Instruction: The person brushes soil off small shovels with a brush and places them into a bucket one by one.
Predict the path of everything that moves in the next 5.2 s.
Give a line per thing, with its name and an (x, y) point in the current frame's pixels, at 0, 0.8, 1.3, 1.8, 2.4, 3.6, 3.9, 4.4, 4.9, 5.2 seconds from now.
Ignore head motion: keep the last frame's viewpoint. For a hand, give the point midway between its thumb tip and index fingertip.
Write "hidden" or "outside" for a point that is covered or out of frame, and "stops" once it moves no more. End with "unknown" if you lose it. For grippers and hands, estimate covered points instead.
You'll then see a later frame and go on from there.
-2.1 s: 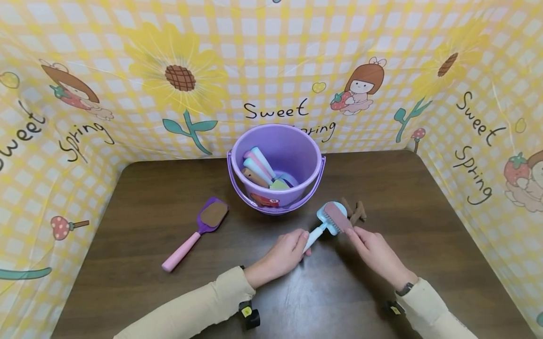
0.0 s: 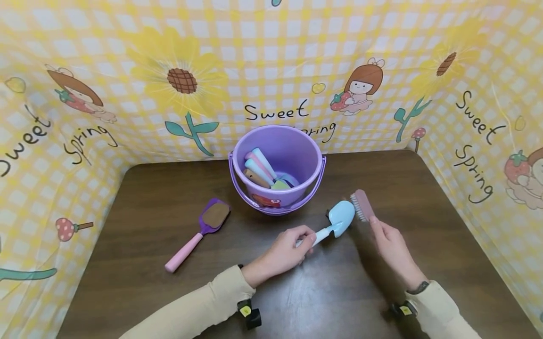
light blue shovel: (332, 227) (290, 151) (281, 167) (278, 175) (269, 177) (263, 180) stops
purple shovel with pink handle: (202, 233) (202, 233) (202, 233) (202, 233) (202, 233) (202, 233) (208, 232) (206, 232) (230, 246) (257, 252)
pink brush: (367, 210) (365, 210) (365, 212) (365, 214) (364, 216) (358, 219) (357, 220) (351, 222) (349, 225) (344, 225)
brown soil clump: (216, 215) (216, 215) (216, 215) (216, 215) (216, 215) (216, 215) (216, 215) (217, 215) (240, 232) (268, 237)
left hand: (306, 237) (265, 166) (254, 164) (253, 164) (249, 164) (212, 212) (192, 233) (187, 240) (205, 251) (227, 257)
right hand: (360, 227) (360, 226) (361, 227) (360, 229) (360, 230) (355, 233) (354, 235) (349, 237) (347, 238) (343, 239)

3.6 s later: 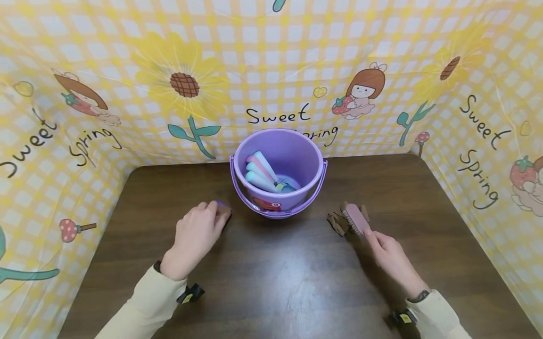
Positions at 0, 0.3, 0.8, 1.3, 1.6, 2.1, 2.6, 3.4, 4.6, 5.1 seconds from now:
purple shovel with pink handle: (222, 208) (205, 235) (204, 234) (224, 248) (250, 252) (290, 248) (309, 237) (313, 230) stops
pink brush: (360, 223) (359, 225) (353, 227) (351, 229) (346, 229) (340, 231) (333, 233) (334, 227) (329, 230) (334, 221)
brown soil clump: (218, 218) (218, 218) (218, 217) (241, 235) (268, 241) (308, 238) (334, 221) (335, 216) (331, 217) (322, 216)
left hand: (213, 215) (193, 235) (188, 242) (206, 253) (228, 260) (266, 255) (289, 245) (297, 241) stops
right hand: (357, 237) (355, 239) (350, 241) (348, 242) (345, 243) (339, 245) (332, 246) (333, 239) (331, 241) (334, 235)

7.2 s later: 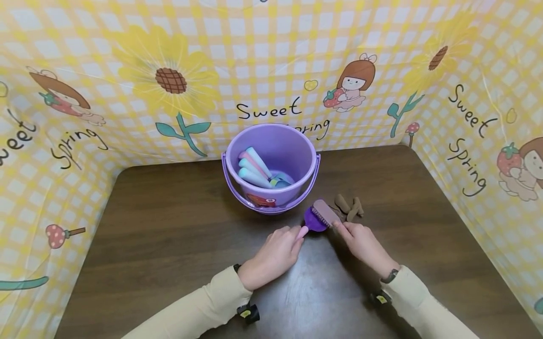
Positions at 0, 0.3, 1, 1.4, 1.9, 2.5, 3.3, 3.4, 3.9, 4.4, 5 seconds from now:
pink brush: (329, 218) (331, 215) (335, 215) (332, 218) (342, 210) (356, 204) (332, 218) (328, 221) (326, 221) (349, 206) (349, 209)
brown soil clump: (327, 211) (323, 214) (326, 216) (328, 214) (332, 212) (341, 208) hidden hidden hidden hidden hidden
right hand: (329, 229) (331, 229) (336, 227) (335, 229) (342, 223) (352, 219) (334, 231) (330, 234) (330, 233) (349, 222) (348, 226)

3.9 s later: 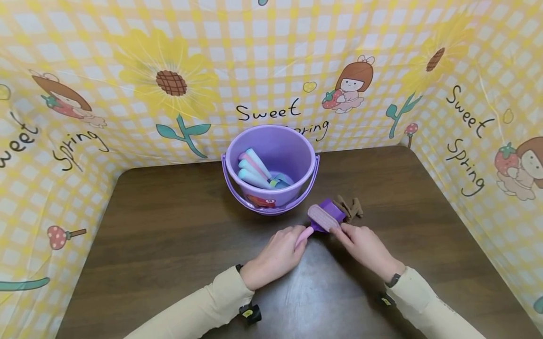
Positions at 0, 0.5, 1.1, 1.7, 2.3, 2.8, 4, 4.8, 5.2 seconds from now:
pink brush: (326, 221) (348, 206) (348, 209) (338, 212) (339, 211) (336, 217) (341, 216) (341, 212) (355, 209)
right hand: (330, 233) (348, 222) (347, 226) (337, 228) (339, 227) (337, 232) (341, 232) (341, 227) (353, 224)

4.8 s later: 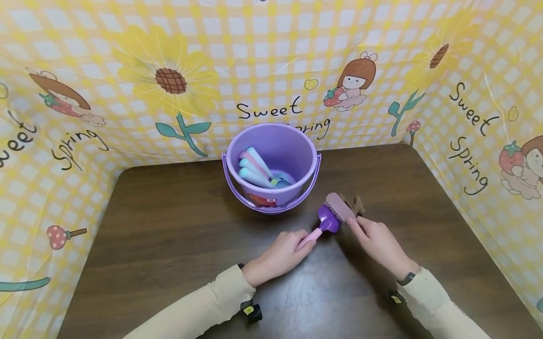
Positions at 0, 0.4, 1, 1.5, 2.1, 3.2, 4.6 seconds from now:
purple shovel with pink handle: (322, 229) (323, 231) (307, 196) (275, 157) (266, 156) (270, 182) (265, 182)
pink brush: (343, 211) (356, 208) (361, 210) (363, 211) (362, 211) (362, 215) (342, 247)
left hand: (302, 244) (303, 244) (284, 210) (252, 172) (242, 161) (251, 169) (236, 222)
right hand: (343, 226) (355, 223) (360, 225) (360, 227) (360, 227) (360, 230) (336, 260)

